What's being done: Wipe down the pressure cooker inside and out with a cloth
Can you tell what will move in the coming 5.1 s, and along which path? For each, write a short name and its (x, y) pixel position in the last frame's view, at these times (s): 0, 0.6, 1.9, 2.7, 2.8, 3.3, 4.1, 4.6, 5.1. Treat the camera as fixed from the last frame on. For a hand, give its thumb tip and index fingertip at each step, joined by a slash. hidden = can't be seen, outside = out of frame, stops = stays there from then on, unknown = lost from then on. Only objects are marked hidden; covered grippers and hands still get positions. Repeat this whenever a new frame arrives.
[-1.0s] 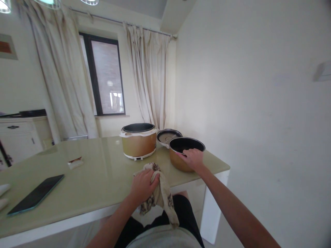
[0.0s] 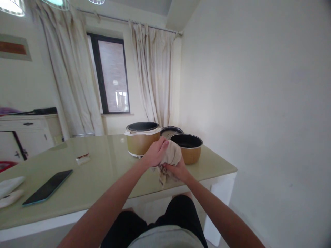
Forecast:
beige patterned cloth: (170, 158) (171, 167) hidden (153, 140) (151, 139) (146, 135) (143, 141) (146, 141) (145, 143)
gold and white pressure cooker body: (143, 139) (146, 143) (144, 158) (144, 158) (144, 156) (145, 156) (146, 154) stops
left hand: (166, 138)/(167, 143) (146, 140)/(141, 135) (135, 155)/(134, 145) (134, 157)/(136, 140) (134, 157)/(135, 145) (138, 156)/(134, 146) (138, 143)/(136, 132) (145, 140)/(146, 138) (146, 147)/(148, 138)
right hand: (164, 165)/(169, 145) (172, 168)/(174, 158) unknown

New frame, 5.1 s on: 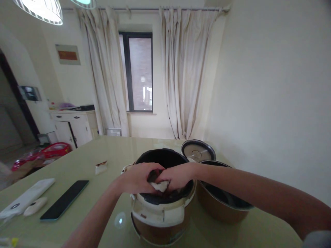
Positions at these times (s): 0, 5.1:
beige patterned cloth: (160, 183) (152, 176)
gold and white pressure cooker body: (162, 200) (159, 206)
left hand: (160, 193)/(165, 172) (164, 185)/(166, 182)
right hand: (167, 194)/(160, 195) (163, 192)/(167, 179)

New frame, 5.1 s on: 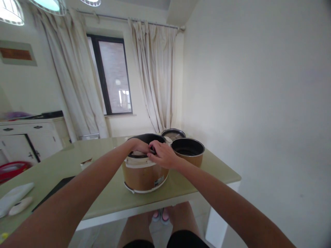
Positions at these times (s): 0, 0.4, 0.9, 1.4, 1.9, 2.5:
beige patterned cloth: (139, 153) (138, 146) (158, 142) (142, 152) (145, 154) (144, 146)
left hand: (148, 156)/(150, 155) (143, 147)/(143, 149) (157, 146)/(160, 145) (139, 154)/(143, 152) (157, 153)/(160, 153) (145, 140)/(147, 141)
right hand: (147, 155)/(149, 148) (147, 155)/(151, 155) (148, 155)/(152, 157) stops

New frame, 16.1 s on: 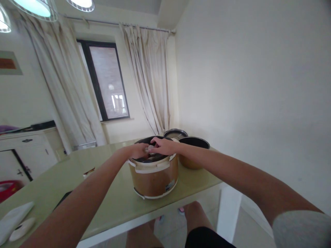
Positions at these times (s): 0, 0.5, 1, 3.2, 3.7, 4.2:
beige patterned cloth: (150, 149) (149, 154) (147, 158) hidden (162, 145) (142, 150)
right hand: (148, 150)/(149, 146) (157, 174)/(159, 158) (154, 174)/(159, 160) (153, 174)/(157, 161) (155, 173)/(158, 157) (156, 171)/(160, 157)

